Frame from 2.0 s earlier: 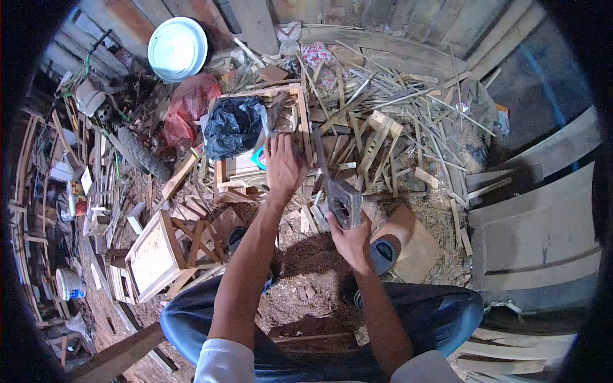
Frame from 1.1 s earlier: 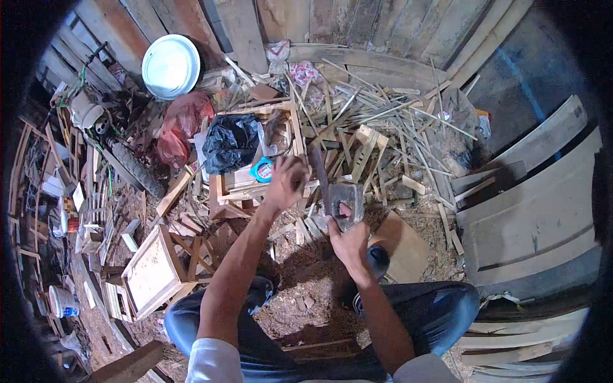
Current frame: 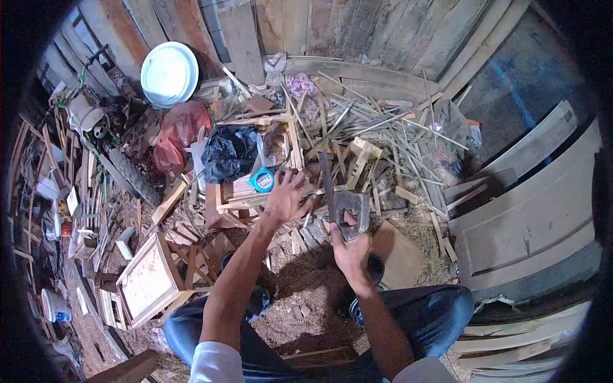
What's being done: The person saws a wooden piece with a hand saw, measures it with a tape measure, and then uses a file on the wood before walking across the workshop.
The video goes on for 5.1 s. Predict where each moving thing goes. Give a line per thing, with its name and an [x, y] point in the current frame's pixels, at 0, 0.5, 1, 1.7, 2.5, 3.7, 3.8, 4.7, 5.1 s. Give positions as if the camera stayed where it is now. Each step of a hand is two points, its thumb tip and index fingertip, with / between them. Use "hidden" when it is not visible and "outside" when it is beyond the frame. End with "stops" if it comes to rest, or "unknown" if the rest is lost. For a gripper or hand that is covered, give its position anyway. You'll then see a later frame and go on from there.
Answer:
hand saw with worn handle: [343, 206] [342, 207] [331, 204] [327, 200] [327, 203] [334, 209] [332, 191] [332, 198] [334, 198]
left hand: [311, 197]/[313, 185] [312, 193]/[311, 183] [297, 166]/[284, 152] [295, 165]/[284, 153] [292, 168]/[282, 156] stops
right hand: [332, 226]/[341, 216] [331, 226]/[341, 214] [326, 226]/[333, 218] [318, 214]/[327, 209] [320, 222]/[328, 220] [329, 223]/[338, 217] [324, 211]/[332, 209] [330, 207]/[340, 198] [341, 201]/[334, 216]

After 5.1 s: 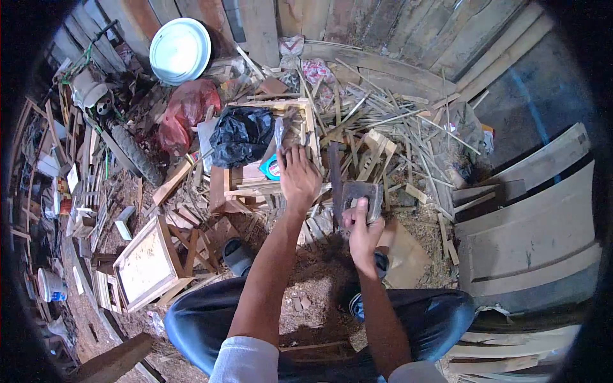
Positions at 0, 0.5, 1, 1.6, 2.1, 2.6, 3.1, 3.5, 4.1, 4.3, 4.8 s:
hand saw with worn handle: [352, 193] [341, 203] [354, 208] [345, 182] [364, 243] [343, 190] [343, 279] [369, 217] [441, 180] [358, 181] [353, 191]
right hand: [359, 198]/[351, 212] [334, 206]/[335, 217] [354, 218]/[352, 227] [348, 189]/[343, 201] [366, 255]/[363, 262] [350, 201]/[345, 206] [348, 275]/[350, 267] [371, 225]/[368, 233] [442, 192]/[423, 216] [365, 187]/[360, 193] [356, 198]/[367, 193]

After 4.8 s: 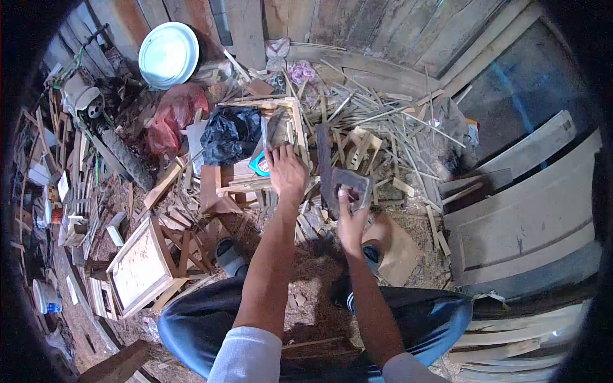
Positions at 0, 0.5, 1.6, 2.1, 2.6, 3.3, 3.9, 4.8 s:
hand saw with worn handle: [341, 182] [346, 183] [387, 146] [354, 200] [354, 187] [360, 161] [339, 179] [330, 185]
thin pale wooden strip: [284, 184] [282, 184] [285, 227] [285, 227] [285, 227] [285, 227] [285, 227] [284, 184]
left hand: [295, 154]/[288, 144] [295, 153]/[287, 141] [351, 132]/[349, 141] [335, 169]/[332, 162] [301, 131]/[296, 134] [299, 123]/[294, 131] [306, 123]/[303, 126] [304, 155]/[291, 136]
right hand: [345, 188]/[355, 184] [336, 191]/[342, 186] [417, 163]/[393, 153] [375, 207]/[382, 210] [414, 173]/[409, 190] [421, 180]/[407, 185] [365, 206]/[368, 167] [331, 212]/[339, 183]

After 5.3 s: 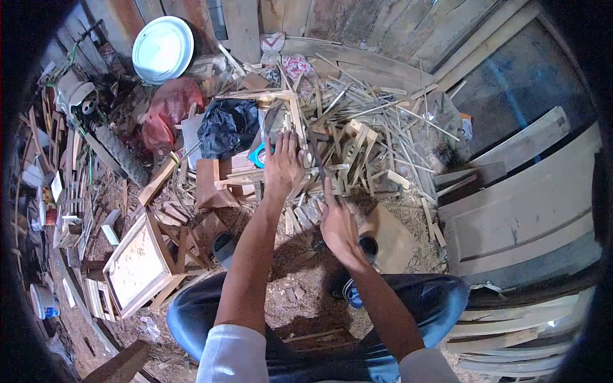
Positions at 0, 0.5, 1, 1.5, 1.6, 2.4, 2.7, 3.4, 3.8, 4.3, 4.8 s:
hand saw with worn handle: [323, 178] [326, 199] [323, 170] [323, 196] [330, 216] [321, 165] [323, 224] [337, 224] hidden hidden hidden
flat dark saw blade piece: hidden hidden hidden hidden hidden hidden hidden [311, 252] [311, 252] [306, 250] [317, 234]
right hand: [326, 206]/[333, 176] [332, 232]/[336, 201] [324, 194]/[334, 164] [325, 222]/[330, 193] [333, 246]/[341, 218] [323, 194]/[331, 162] [321, 253]/[329, 224] [332, 213]/[340, 206] [331, 223]/[333, 219] [319, 256]/[321, 247] [319, 245]/[323, 232]

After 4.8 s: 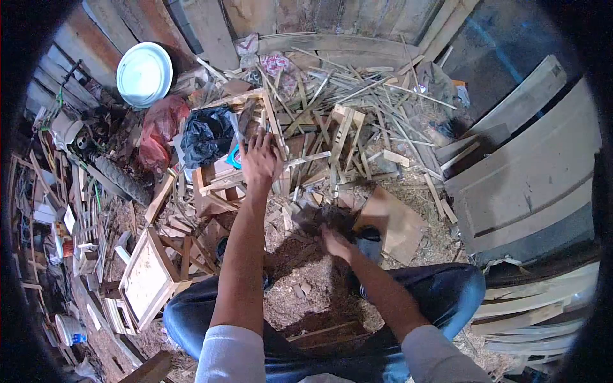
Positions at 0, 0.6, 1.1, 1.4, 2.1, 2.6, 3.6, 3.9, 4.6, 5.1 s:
flat dark saw blade piece: [312, 226] [352, 173] [323, 163] [304, 163] [287, 157] [289, 165] [289, 169] [277, 139] [275, 143] [289, 152]
right hand: [319, 238]/[322, 224] [360, 182]/[365, 169] [332, 170]/[340, 159] [315, 178]/[323, 150] [308, 192]/[308, 153] [311, 199]/[307, 161] [314, 194]/[316, 159] [302, 157]/[304, 128] [303, 171]/[297, 135] [305, 161]/[314, 140]

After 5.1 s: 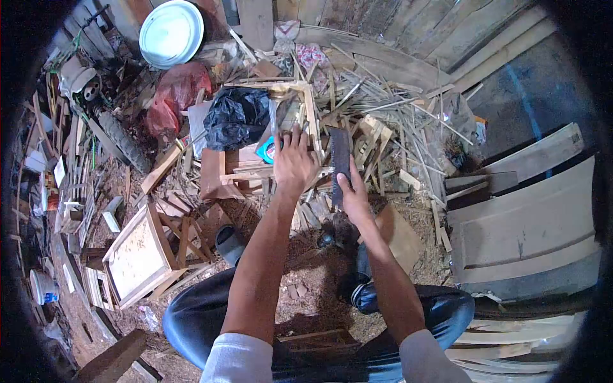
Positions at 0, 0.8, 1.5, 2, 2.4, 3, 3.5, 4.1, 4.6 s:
flat dark saw blade piece: [340, 165] [333, 155] [332, 156] [334, 170] [344, 174] [337, 158] [335, 172] [337, 155] [348, 218]
right hand: [340, 172]/[353, 151] [338, 190]/[346, 152] [337, 184]/[350, 151] [336, 210]/[345, 176] [343, 206]/[359, 174] [338, 184]/[354, 154] [337, 212]/[349, 177] [340, 187]/[351, 149] [347, 242]/[363, 209]

